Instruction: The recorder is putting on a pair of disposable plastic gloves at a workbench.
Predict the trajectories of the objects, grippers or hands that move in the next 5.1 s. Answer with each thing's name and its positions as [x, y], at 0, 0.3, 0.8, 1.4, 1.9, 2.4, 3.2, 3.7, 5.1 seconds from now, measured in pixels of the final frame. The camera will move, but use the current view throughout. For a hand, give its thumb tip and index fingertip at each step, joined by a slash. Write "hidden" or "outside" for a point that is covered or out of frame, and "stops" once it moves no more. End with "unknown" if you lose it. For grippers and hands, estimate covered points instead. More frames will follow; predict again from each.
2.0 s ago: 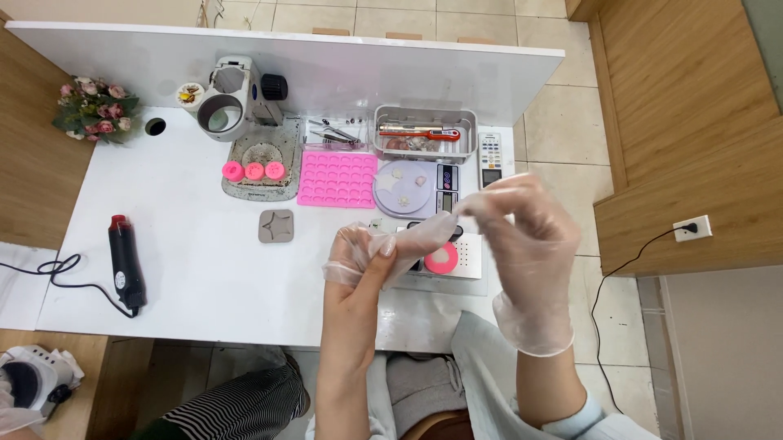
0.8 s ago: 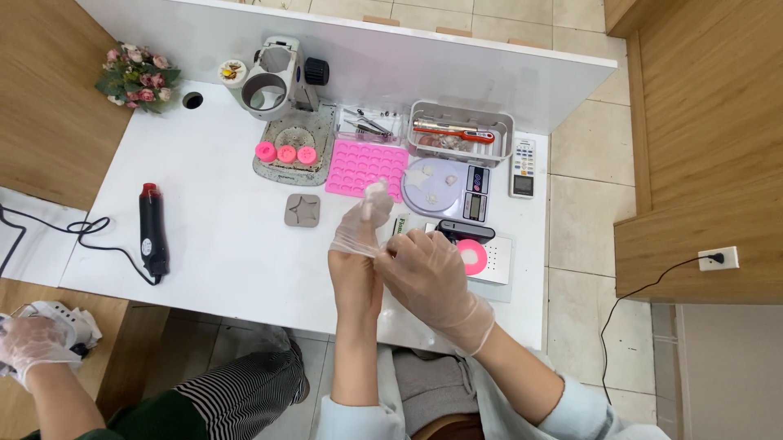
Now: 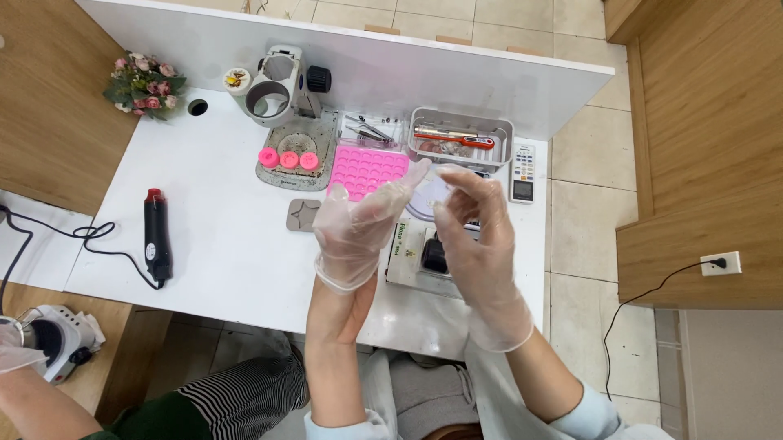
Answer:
clear disposable glove: [361, 229] [388, 249] [397, 250] [417, 231] [418, 241] [448, 248] [446, 221] [430, 222] [323, 271]
left hand: [363, 202]/[378, 180] [379, 210]/[409, 186] [368, 244]/[412, 221] [385, 213]/[440, 200] [443, 220]/[462, 224] [446, 277]/[465, 227] [470, 229]/[465, 217] [457, 230]/[453, 219] [361, 271]/[355, 246]
right hand: [434, 214]/[442, 183] [437, 221]/[440, 193] [465, 237]/[479, 230] [497, 220]/[506, 200] [545, 207]/[555, 191] [521, 221]/[536, 202] [503, 227]/[530, 212] [494, 228]/[519, 212] [396, 253]/[405, 223]

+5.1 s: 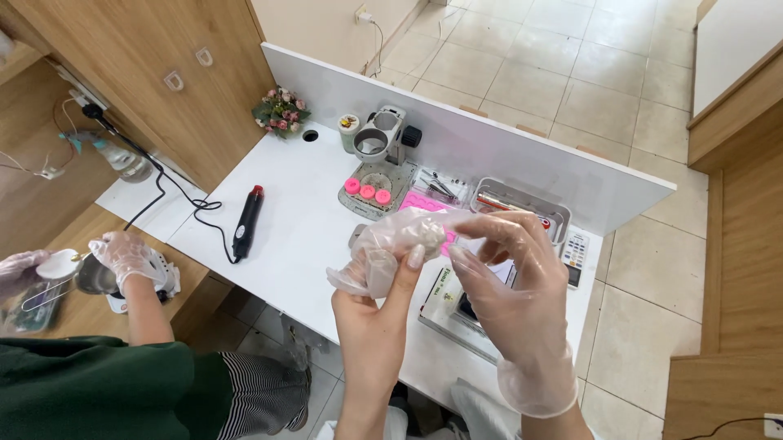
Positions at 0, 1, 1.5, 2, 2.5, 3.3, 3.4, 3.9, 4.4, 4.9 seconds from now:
clear disposable glove: [391, 244] [375, 258] [389, 254] [392, 256] [397, 264] [375, 267] [374, 266] [362, 229] [426, 170] [481, 182]
left hand: [418, 253]/[418, 238] [386, 253]/[401, 239] [406, 248]/[415, 235] [394, 250]/[415, 239] [432, 277]/[424, 249] [382, 265]/[400, 252] [380, 263]/[398, 252] [373, 228]/[394, 210] [412, 201]/[449, 157] [491, 178]/[495, 172]
right hand: [447, 247]/[460, 226] [437, 240]/[449, 239] [453, 233]/[466, 230] [441, 244]/[453, 244] [447, 250]/[457, 249] [436, 257]/[444, 256] [432, 251]/[440, 249] [431, 245]/[449, 211] [423, 220]/[466, 182] [472, 235]/[480, 229]

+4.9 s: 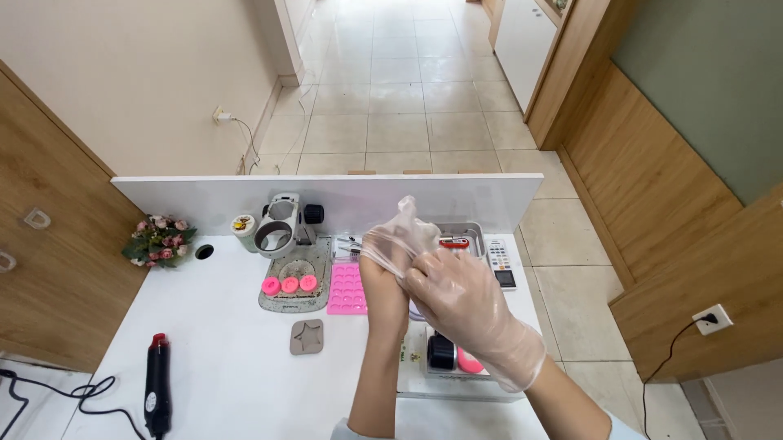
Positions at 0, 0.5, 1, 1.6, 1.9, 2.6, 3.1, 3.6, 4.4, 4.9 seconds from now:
clear disposable glove: [401, 241] [438, 237] [428, 194] [474, 177] [489, 186] [465, 225] [458, 220] [460, 222] [451, 230] [450, 242]
left hand: [408, 233]/[409, 225] [440, 247]/[448, 235] [409, 178]/[419, 140] [417, 159]/[472, 97] [440, 152]/[513, 108] [402, 193]/[487, 178] [398, 210]/[481, 171] [502, 185]/[503, 174] [492, 182]/[514, 213] [516, 229]/[517, 179]
right hand: [417, 294]/[421, 285] [443, 327]/[440, 312] [445, 301]/[450, 286] [451, 296]/[469, 288] [526, 177]/[619, 106] [589, 135]/[583, 145] [587, 160]/[605, 141] [571, 182]/[551, 170] [531, 199]/[487, 194] [525, 225]/[518, 222]

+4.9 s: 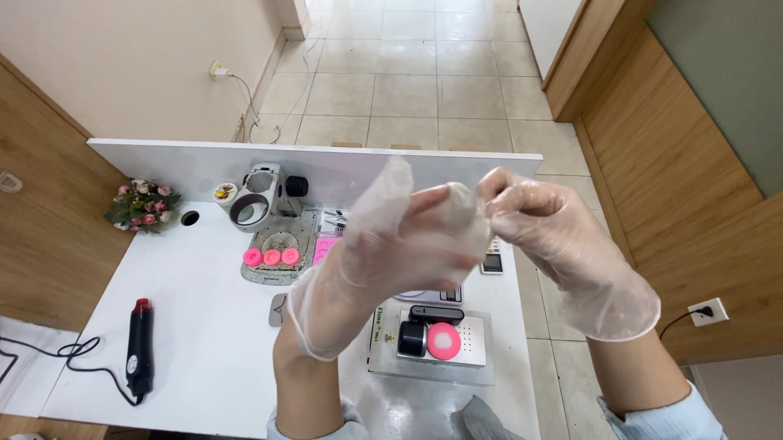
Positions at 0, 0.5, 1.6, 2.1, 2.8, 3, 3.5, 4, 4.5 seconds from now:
clear disposable glove: [389, 254] [386, 261] [384, 282] [391, 302] [367, 297] [357, 299] [365, 309] [367, 310] [355, 307]
left hand: [451, 263]/[474, 185] [441, 204]/[471, 166] [407, 209]/[490, 196] [487, 237]/[464, 224] [455, 256]/[428, 227] [436, 252]/[439, 231] [453, 253]/[462, 249] [426, 245]/[463, 228] [402, 262]/[395, 270]
right hand: [488, 234]/[482, 228] [510, 204]/[520, 208] [482, 248]/[491, 241] [545, 232]/[556, 210] [491, 248]/[495, 224] [534, 213]/[553, 191] [476, 271]/[469, 243] [482, 220]/[481, 208] [474, 213]/[461, 169]

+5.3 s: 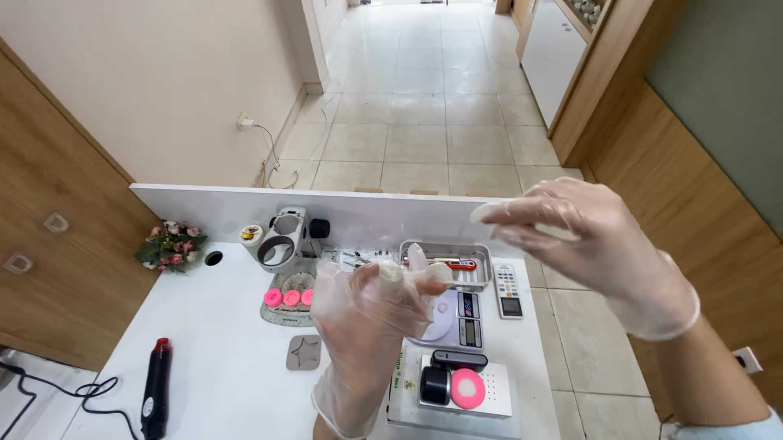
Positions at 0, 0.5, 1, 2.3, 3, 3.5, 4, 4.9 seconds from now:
clear disposable glove: [367, 330] [404, 364] [409, 367] [416, 362] [394, 319] [395, 313] [388, 295] [444, 333]
left hand: [389, 263]/[408, 289] [472, 322]/[438, 291] [478, 301]/[445, 316] [439, 358]/[435, 310] [347, 300]/[379, 256] [422, 288]/[416, 257] [360, 274]/[384, 236] [534, 332]/[521, 299]
right hand: [498, 242]/[487, 222] [501, 304]/[502, 285] [511, 289]/[515, 274] [539, 249]/[557, 236] [421, 404]/[436, 364] [409, 403]/[427, 389] [427, 407]/[426, 394] [533, 297]/[533, 284]

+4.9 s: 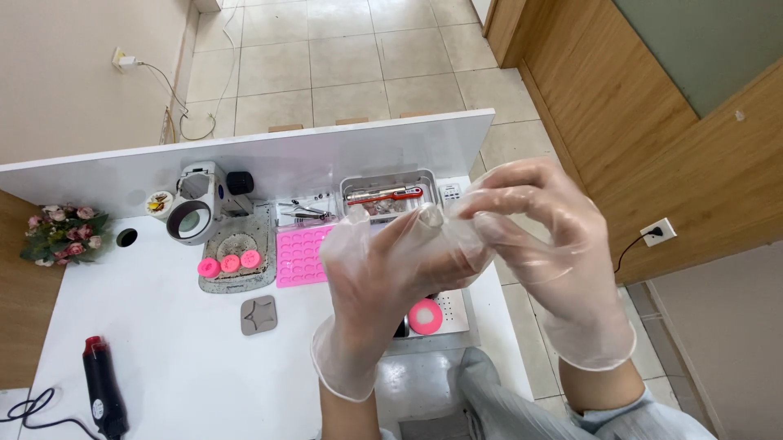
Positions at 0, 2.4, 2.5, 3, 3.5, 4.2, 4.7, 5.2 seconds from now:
clear disposable glove: [382, 281] [319, 413] [318, 415] [313, 415] [322, 408] [334, 382] [333, 388] [351, 396]
left hand: [479, 260]/[459, 231] [296, 395]/[352, 334] [332, 384]/[353, 331] [260, 420]/[367, 348] [276, 400]/[365, 339] [297, 380]/[360, 315] [287, 379]/[361, 317] [346, 388]/[373, 355]
right hand: [473, 225]/[473, 210] [379, 331]/[374, 324] [377, 328]/[372, 319] [367, 311]/[365, 308] [383, 322]/[363, 304] [374, 277]/[372, 287] stops

